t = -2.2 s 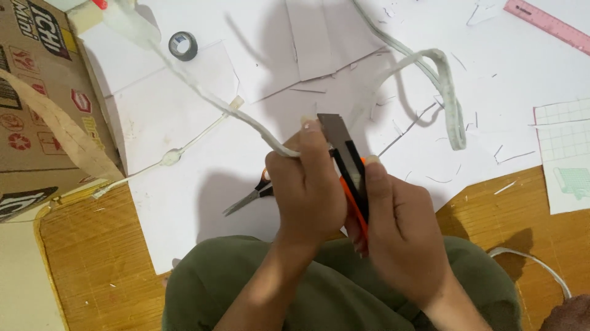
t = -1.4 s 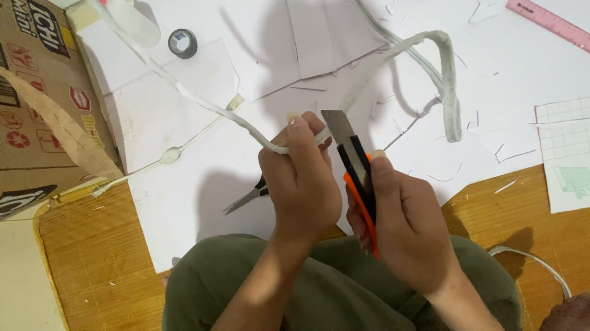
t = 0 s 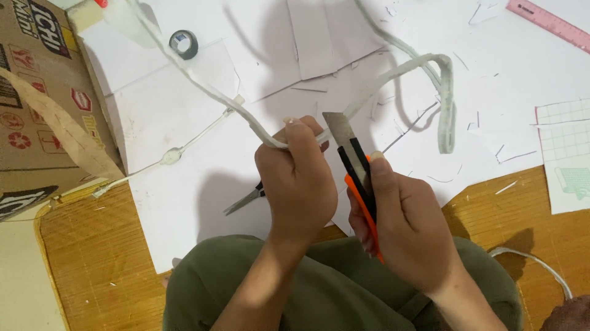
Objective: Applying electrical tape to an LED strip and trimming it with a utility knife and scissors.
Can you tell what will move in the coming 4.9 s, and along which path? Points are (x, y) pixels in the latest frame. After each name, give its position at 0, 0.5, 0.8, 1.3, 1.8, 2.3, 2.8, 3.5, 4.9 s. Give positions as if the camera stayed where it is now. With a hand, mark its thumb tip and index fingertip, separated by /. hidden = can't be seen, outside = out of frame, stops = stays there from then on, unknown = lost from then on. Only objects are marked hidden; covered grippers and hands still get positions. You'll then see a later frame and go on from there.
white flexible LED strip: (376, 84) (379, 78) (382, 82) (387, 82) (389, 80) (386, 79) (379, 79) (378, 80) (392, 73)
left hand: (300, 126)/(324, 165) (305, 123)/(324, 167) (308, 124)/(322, 170) (312, 127)/(328, 172) (310, 122)/(325, 169) (312, 126)/(337, 155) (306, 127)/(332, 158) (310, 125)/(325, 169) (308, 124)/(325, 167)

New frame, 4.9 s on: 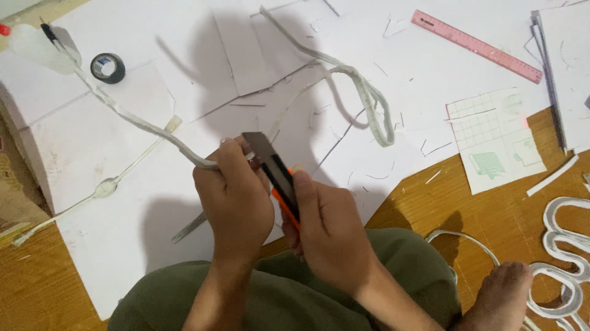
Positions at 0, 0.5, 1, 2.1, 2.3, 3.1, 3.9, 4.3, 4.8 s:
orange and black utility knife: (285, 188) (280, 186) (284, 185) (413, 146) (409, 150) (388, 159) (363, 182) (352, 183) (347, 185)
white flexible LED strip: (304, 90) (301, 90) (312, 77) (375, 113) (382, 117) (355, 133) (327, 123) (312, 127) (310, 129)
left hand: (232, 145)/(255, 185) (229, 143)/(254, 187) (229, 137)/(260, 174) (248, 183)/(259, 200) (250, 215)/(262, 220) (317, 150)/(336, 136) (316, 150)/(314, 131) (305, 145)/(297, 140) (305, 145)/(298, 137)
right hand: (298, 177)/(287, 231) (295, 173)/(283, 227) (300, 170)/(288, 226) (409, 113)/(378, 115) (408, 117)/(370, 111) (393, 126)/(358, 135) (372, 147)/(346, 193) (363, 155)/(341, 197) (355, 158)/(339, 205)

